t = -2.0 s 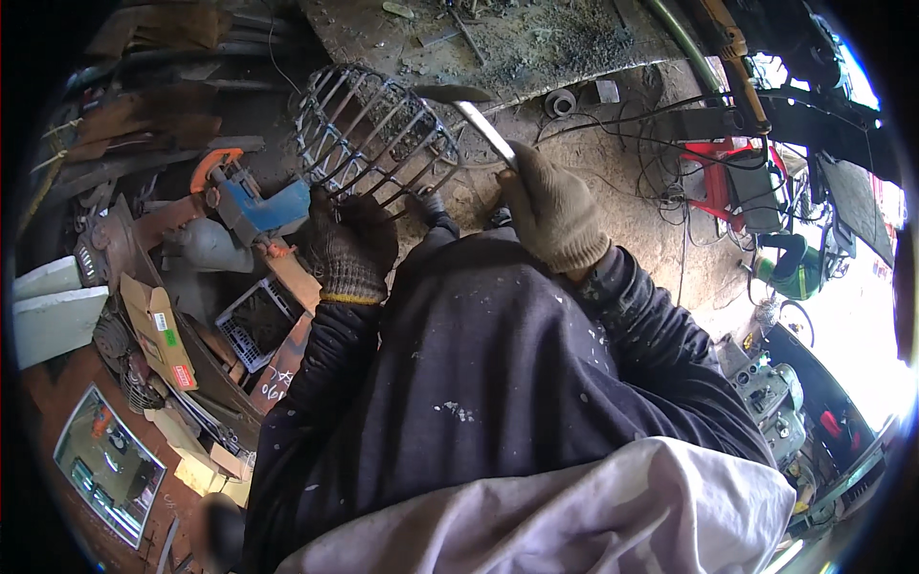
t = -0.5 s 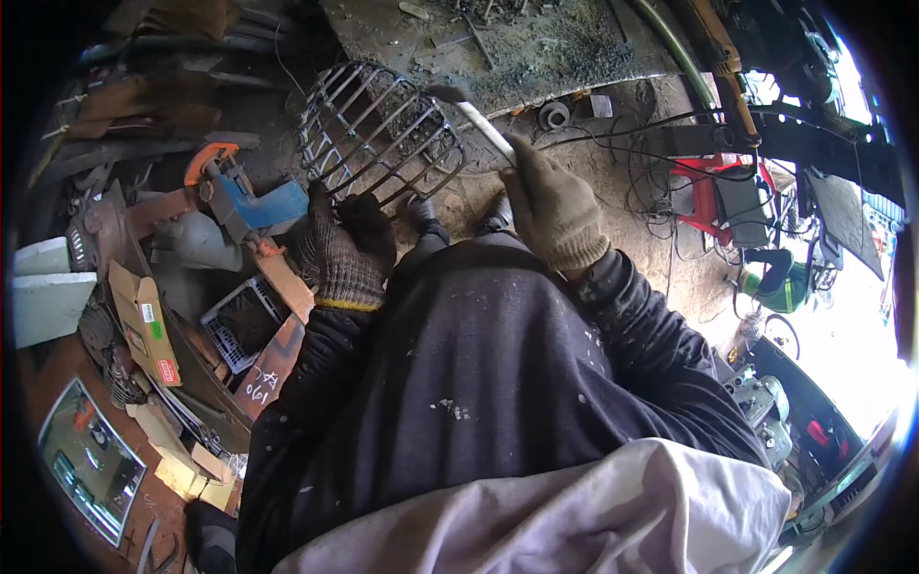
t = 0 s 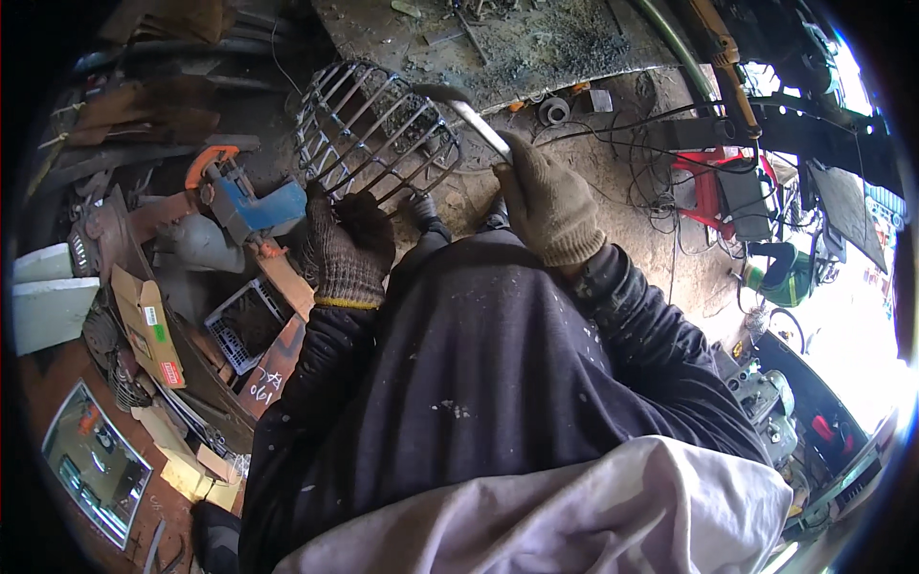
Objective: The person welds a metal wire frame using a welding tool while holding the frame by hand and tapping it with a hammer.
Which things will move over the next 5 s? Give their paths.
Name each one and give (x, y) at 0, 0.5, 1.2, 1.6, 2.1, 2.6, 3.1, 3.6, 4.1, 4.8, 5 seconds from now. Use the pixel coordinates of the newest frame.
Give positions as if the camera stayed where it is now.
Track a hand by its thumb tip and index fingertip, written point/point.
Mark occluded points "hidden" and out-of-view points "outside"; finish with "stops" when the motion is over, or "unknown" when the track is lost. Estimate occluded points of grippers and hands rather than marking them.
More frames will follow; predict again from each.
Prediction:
metal wire basket frame: (376, 135) (373, 125) (381, 120) (382, 116) (379, 116) (379, 114) (373, 115) (338, 108) (325, 104) (338, 102) (341, 99)
T-shaped chipping hammer: (488, 133) (541, 147) (536, 162) (520, 148) (508, 144) (506, 145) (545, 127) (575, 132) (572, 129) (617, 64) (617, 56)
left hand: (314, 180)/(339, 208) (305, 178)/(331, 190) (315, 168)/(337, 179) (319, 169)/(341, 180) (317, 170)/(345, 182) (317, 167)/(344, 183) (308, 164)/(333, 188) (263, 157)/(292, 154) (242, 164)/(274, 179) (250, 162)/(282, 168) (255, 157)/(287, 170)
right hand: (508, 171)/(507, 134) (548, 191)/(549, 161) (540, 197)/(544, 156) (535, 192)/(539, 154) (529, 192)/(532, 153) (524, 188)/(524, 150) (544, 175)/(546, 146) (564, 174)/(563, 156) (563, 174)/(563, 156) (601, 76)/(616, 64) (603, 72)/(623, 54)

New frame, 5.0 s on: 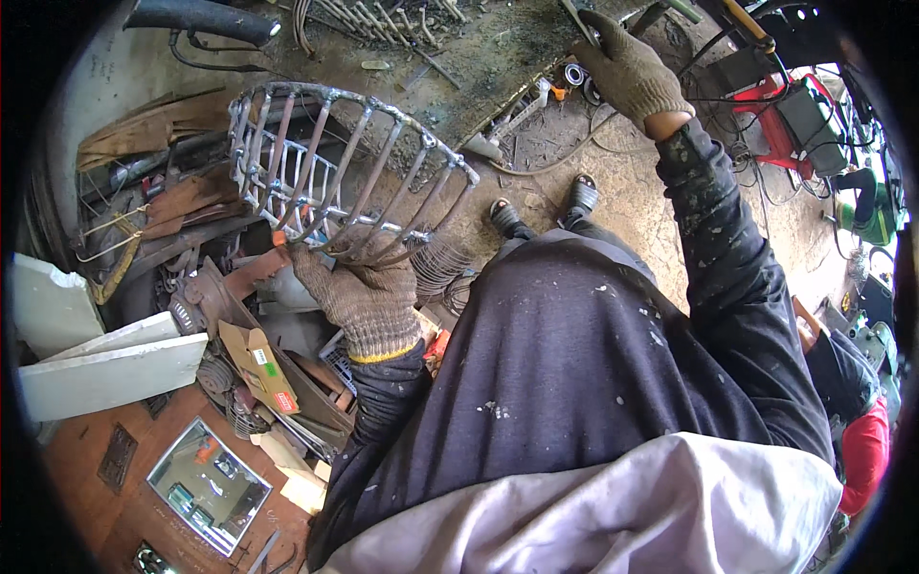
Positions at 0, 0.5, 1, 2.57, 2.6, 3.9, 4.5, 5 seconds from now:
metal wire basket frame: (346, 169) (349, 169) (387, 161) (395, 144) (395, 144) (392, 150) stops
T-shaped chipping hammer: (582, 23) (604, 63) stops
welding electrode holder with rod: hidden hidden (777, 10) (709, 264) (707, 264) (687, 265) (690, 264) (697, 255)
left hand: (297, 234)/(323, 238) (322, 219)/(336, 204) (338, 242)/(355, 211) (345, 193)/(364, 179) (346, 192)/(365, 178) (341, 203)/(362, 181) (342, 203)/(359, 181) (348, 198)/(361, 184)
right hand: (577, 45)/(592, 17) (797, 36)/(810, 42) outside (678, 275)/(697, 238) (674, 276)/(691, 239) (660, 277)/(666, 248) (664, 277)/(671, 251) (670, 279)/(678, 247)

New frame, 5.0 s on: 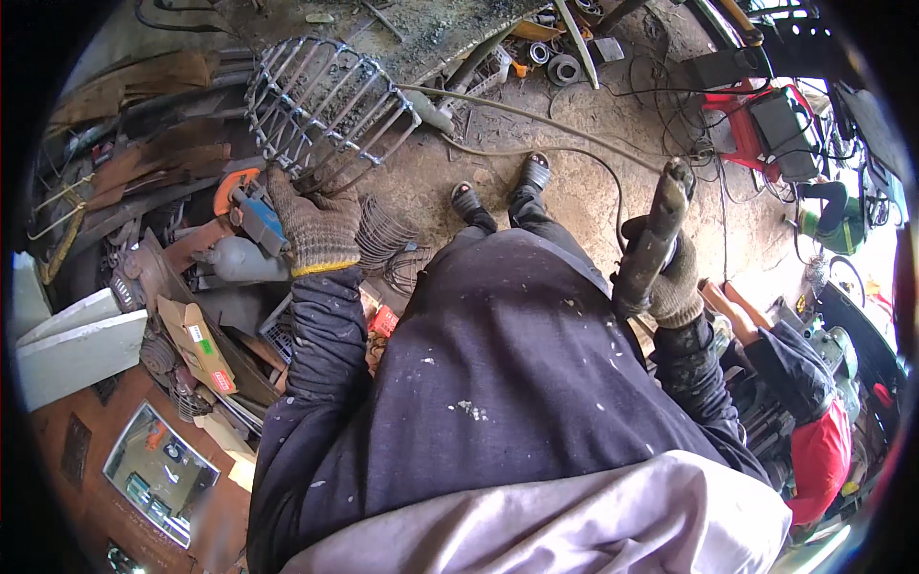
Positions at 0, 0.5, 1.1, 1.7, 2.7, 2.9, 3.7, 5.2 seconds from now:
metal wire basket frame: (330, 112) (333, 108) (332, 109) (329, 112) (309, 119) (318, 116) (314, 120) (278, 72)
welding electrode holder with rod: (655, 235) (650, 241) (676, 245) (647, 247) (643, 251) (678, 248) (836, 245) (775, 226)
left hand: (278, 157)/(294, 143) (288, 161)/(307, 158) (281, 155)/(294, 153) (272, 162)/(296, 144) (257, 168)/(285, 149) (261, 161)/(293, 139) (260, 167)/(281, 148) (194, 166)/(216, 153)
right hand: (622, 260)/(634, 227) (619, 263)/(633, 236) (623, 263)/(640, 231) (611, 264)/(623, 235) (600, 267)/(610, 234) (621, 255)/(635, 225) (822, 232)/(821, 192) (729, 210)/(741, 184)

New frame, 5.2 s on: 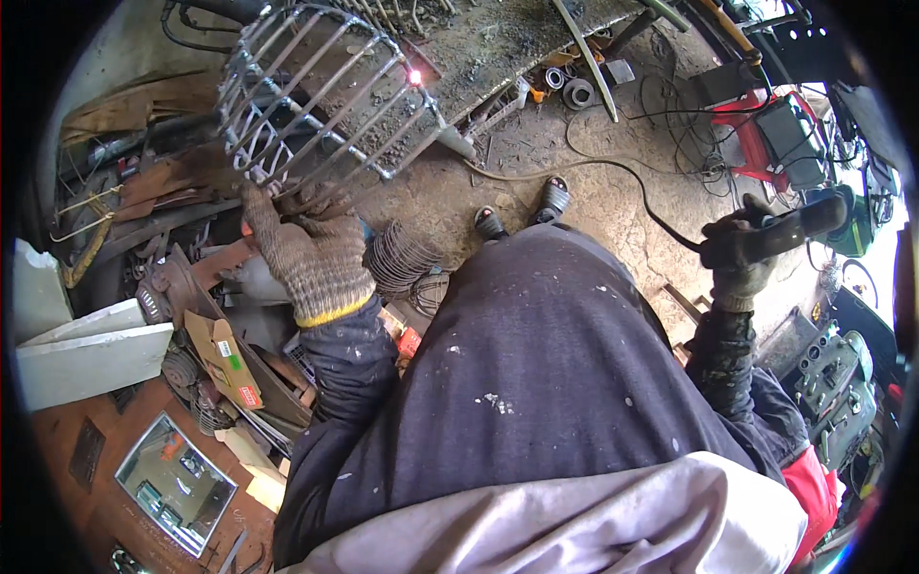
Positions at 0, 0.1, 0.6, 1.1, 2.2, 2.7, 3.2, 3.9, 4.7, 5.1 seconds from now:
metal wire basket frame: (327, 100) (339, 101) (354, 122) (343, 122) (282, 133) (280, 134) (273, 135) (299, 90) (300, 88) (307, 86)
welding electrode holder with rod: (778, 234) (763, 241) (702, 260) (703, 251) (735, 247) (735, 245) (761, 245) (852, 178) (826, 143) (823, 152)
left hand: (245, 184)/(268, 174) (262, 178)/(286, 177) (288, 179)/(313, 188) (290, 188)/(300, 180) (211, 234)/(216, 231) (203, 240)/(211, 221) (200, 247)/(204, 221) (194, 217)/(206, 156) (213, 221)/(227, 152) (175, 238)/(182, 159)
right hand: (736, 223)/(747, 197) (716, 237)/(728, 209) (661, 265)/(672, 241) (660, 260)/(669, 235) (706, 238)/(710, 217) (698, 242)/(715, 217) (723, 235)/(737, 209) (831, 171)/(831, 150) (800, 129)/(800, 107) (799, 141)/(801, 116)

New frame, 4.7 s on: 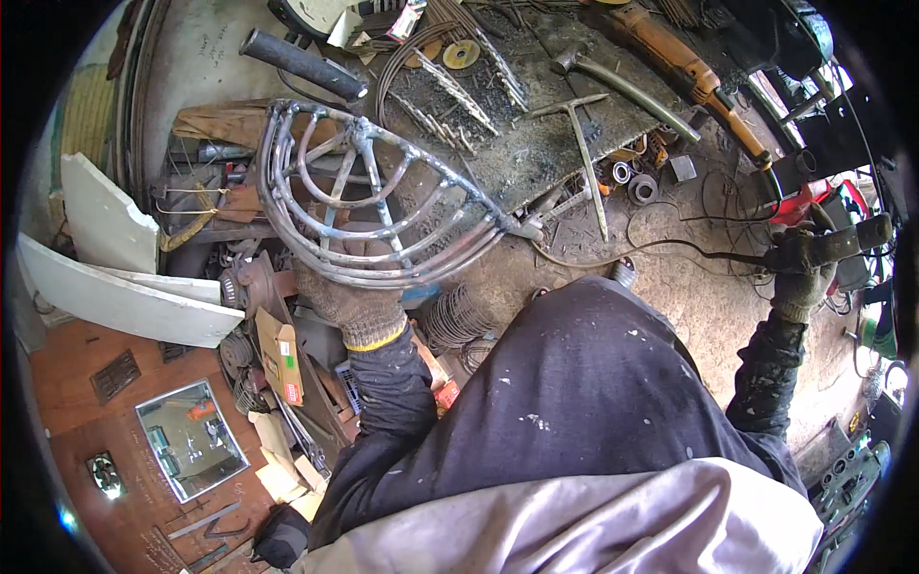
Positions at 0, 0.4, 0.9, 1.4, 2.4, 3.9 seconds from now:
metal wire basket frame: (370, 198) (374, 201) (357, 206) (359, 206) (343, 221) (428, 195)
welding electrode holder with rod: (833, 245) (828, 257) (802, 279) (720, 325) (725, 314) (834, 84)
left hand: (305, 269)/(320, 232) (279, 272)/(292, 233) (271, 266)/(283, 227) (302, 259)/(299, 222) (290, 275)/(281, 249) (357, 226)/(361, 210)
right hand: (801, 236)/(811, 208) (799, 249)/(812, 218) (767, 266)/(778, 236) (682, 330)/(692, 302) (689, 317)/(695, 293) (817, 66)/(830, 82)

